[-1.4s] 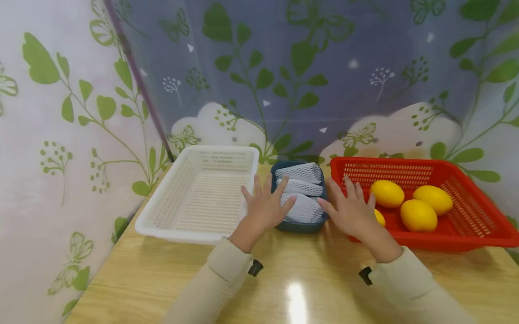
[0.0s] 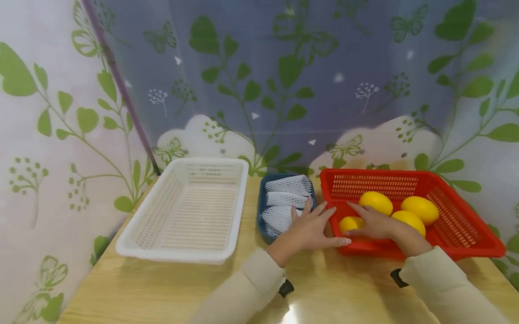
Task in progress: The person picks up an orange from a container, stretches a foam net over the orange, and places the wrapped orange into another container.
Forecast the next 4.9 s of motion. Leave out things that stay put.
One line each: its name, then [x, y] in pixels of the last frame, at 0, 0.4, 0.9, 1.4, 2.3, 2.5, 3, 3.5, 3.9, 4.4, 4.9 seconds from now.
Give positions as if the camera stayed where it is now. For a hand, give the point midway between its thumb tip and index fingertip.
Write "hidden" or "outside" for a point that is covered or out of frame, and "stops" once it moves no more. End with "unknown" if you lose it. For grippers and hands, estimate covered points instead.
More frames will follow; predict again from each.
orange: [353, 227] [350, 226] [347, 225] [348, 221] [355, 201] [349, 198] [322, 205] [299, 225] [286, 242] [284, 251] [284, 260]
right hand: [341, 217] [341, 223] [338, 223] [342, 220] [348, 201] [342, 198] [321, 207] [302, 226] [288, 241] [285, 251] [285, 260]

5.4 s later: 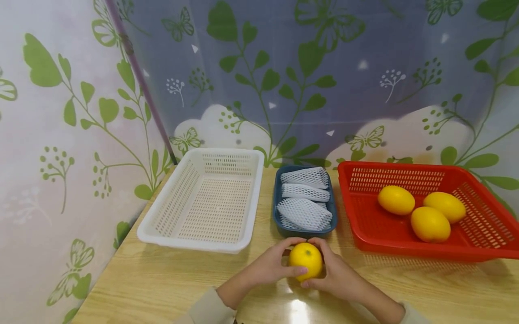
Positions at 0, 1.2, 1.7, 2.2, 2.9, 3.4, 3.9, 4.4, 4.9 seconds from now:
white foam net: [304, 213] [304, 213] [304, 213] [299, 214] [300, 210] [303, 206] [308, 203] [317, 210] [316, 225]
left hand: [304, 250] [308, 253] [309, 252] [309, 253] [309, 253] [308, 252] [307, 251] [295, 232] [291, 205]
right hand: [302, 256] [308, 208] [304, 206] [306, 212] [308, 210] [312, 200] [321, 200] [330, 207] [328, 218]

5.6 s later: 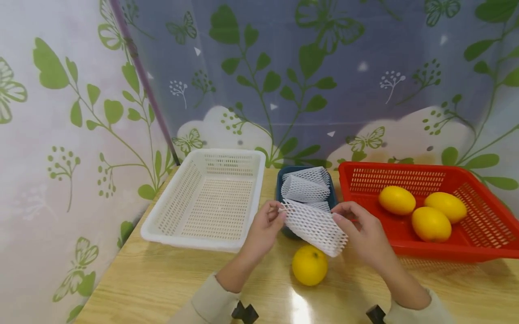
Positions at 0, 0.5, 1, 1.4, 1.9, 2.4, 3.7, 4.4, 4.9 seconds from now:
white foam net: [315, 227] [319, 236] [303, 247] [315, 242] [324, 237] [316, 251] [310, 259] [309, 259] [307, 248]
left hand: [285, 209] [292, 213] [296, 222] [298, 222] [301, 228] [295, 242] [291, 252] [296, 248] [296, 234]
right hand: [330, 210] [320, 203] [310, 219] [316, 218] unknown

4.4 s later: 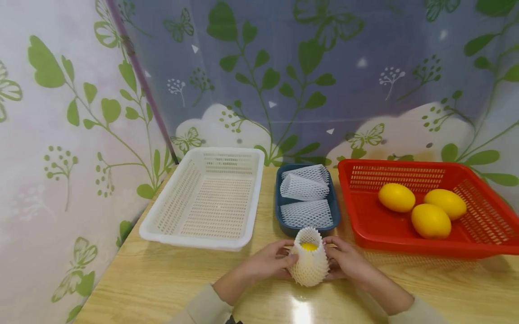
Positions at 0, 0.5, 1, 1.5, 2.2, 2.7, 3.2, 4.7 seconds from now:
orange: [309, 264] [305, 255] [307, 247] [308, 242] [304, 237] [302, 238] [306, 243] [301, 240]
white foam net: [309, 257] [306, 246] [307, 238] [307, 233] [305, 233] [302, 237] [306, 242] [302, 238]
left hand: [296, 246] [295, 232] [294, 224] [292, 220] [288, 216] [289, 220] [292, 225] [288, 221]
right hand: [317, 242] [313, 232] [317, 224] [319, 219] [316, 223] stops

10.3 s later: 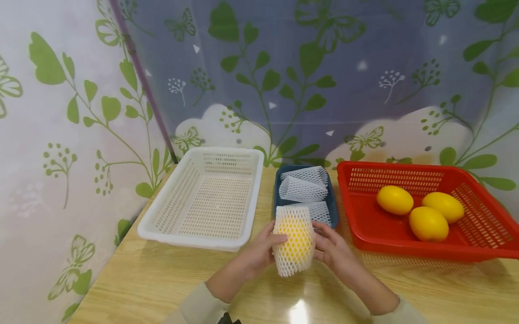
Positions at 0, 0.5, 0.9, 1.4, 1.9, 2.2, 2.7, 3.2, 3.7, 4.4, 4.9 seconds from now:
orange: [294, 239] [273, 219] [246, 188] [212, 162] [201, 142] [203, 144] [207, 160] [207, 174] [208, 181] stops
white foam net: [294, 240] [273, 219] [246, 188] [210, 161] [200, 140] [202, 143] [208, 158] [208, 172] [209, 180] stops
left hand: [286, 223] [268, 207] [240, 178] [210, 153] [202, 137] [204, 138] [207, 154] [207, 167] [208, 172] [209, 171] [209, 168]
right hand: [307, 224] [293, 209] [264, 209] [237, 216] [237, 222] stops

